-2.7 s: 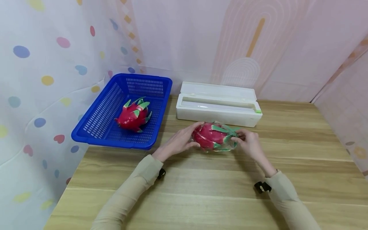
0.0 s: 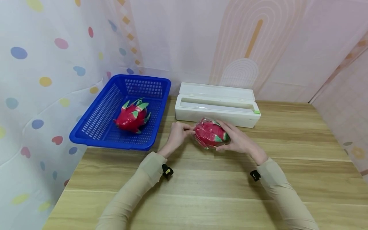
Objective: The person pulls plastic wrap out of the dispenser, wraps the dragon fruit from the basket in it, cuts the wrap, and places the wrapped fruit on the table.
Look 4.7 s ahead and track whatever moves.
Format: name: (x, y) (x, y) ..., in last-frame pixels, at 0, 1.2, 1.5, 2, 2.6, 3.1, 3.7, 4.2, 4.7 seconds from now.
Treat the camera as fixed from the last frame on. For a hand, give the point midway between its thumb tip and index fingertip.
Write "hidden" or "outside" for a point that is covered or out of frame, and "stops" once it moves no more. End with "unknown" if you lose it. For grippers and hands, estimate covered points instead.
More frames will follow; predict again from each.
dragon fruit in plastic wrap: (211, 134) (212, 134) (211, 133) (209, 133) (215, 133) (229, 133) (248, 132) (272, 133) (295, 133)
left hand: (187, 130) (195, 131) (193, 131) (191, 131) (192, 132) (185, 119) (181, 115) stops
right hand: (207, 134) (208, 135) (207, 131) (193, 135) (199, 135) (213, 134) (233, 133) (257, 132) (279, 129)

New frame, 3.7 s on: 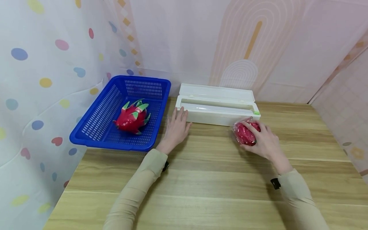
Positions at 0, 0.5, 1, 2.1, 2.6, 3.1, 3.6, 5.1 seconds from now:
dragon fruit in plastic wrap: (248, 133) (272, 134) (295, 133) (313, 138) (315, 141) stops
left hand: (181, 116) (181, 116) (180, 116) (180, 116) (180, 117) (180, 116) (177, 109) (179, 105)
right hand: (233, 134) (257, 132) (279, 130) (303, 126) (315, 119) (313, 113) (258, 108) (237, 109)

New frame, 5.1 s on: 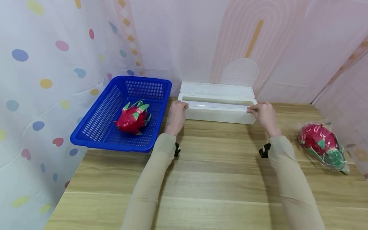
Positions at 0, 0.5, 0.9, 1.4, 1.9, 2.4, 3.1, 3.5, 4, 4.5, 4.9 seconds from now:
clear plastic wrap sheet: (218, 105) (218, 105) (218, 106) (218, 105) (218, 105) (219, 106) (219, 104) (219, 103) (220, 100) (221, 98) (221, 96)
left hand: (180, 106) (179, 104) (181, 104) (182, 104) (180, 104) (183, 106) (183, 104) (181, 101) (182, 97) (181, 93) (182, 89)
right hand: (239, 110) (239, 108) (239, 108) (240, 109) (241, 106) (240, 108) (240, 104) (240, 101) (241, 97) (245, 93) (247, 89)

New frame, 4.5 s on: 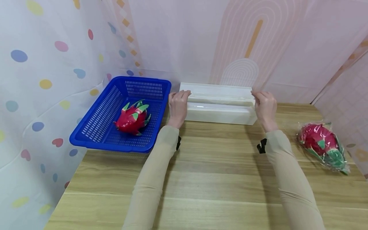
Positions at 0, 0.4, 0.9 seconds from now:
left hand: (180, 93) (181, 89) (179, 85)
right hand: (245, 93) (246, 89) (249, 84)

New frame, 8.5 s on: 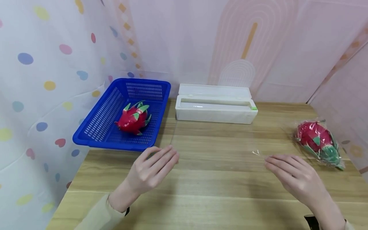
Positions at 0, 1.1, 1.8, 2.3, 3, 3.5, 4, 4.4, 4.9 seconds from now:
clear plastic wrap sheet: (219, 136) (217, 152) stops
left hand: (168, 155) (171, 183) (172, 185) (174, 189) (174, 187) (176, 184) stops
right hand: (259, 166) (250, 190) (243, 195) (245, 194) (246, 194) (249, 194) (256, 192) (251, 183) (237, 181)

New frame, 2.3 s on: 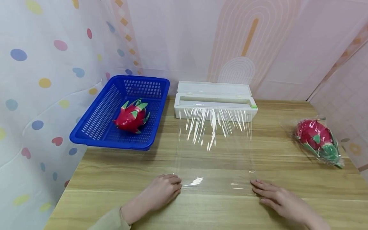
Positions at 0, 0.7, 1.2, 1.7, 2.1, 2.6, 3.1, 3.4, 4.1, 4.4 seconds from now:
left hand: (173, 188) (173, 186) (175, 183) (177, 184) (177, 184) (177, 182) (175, 183) (171, 185) (143, 100) (132, 89)
right hand: (244, 193) (245, 193) (248, 193) (255, 191) (251, 182) (237, 179) stops

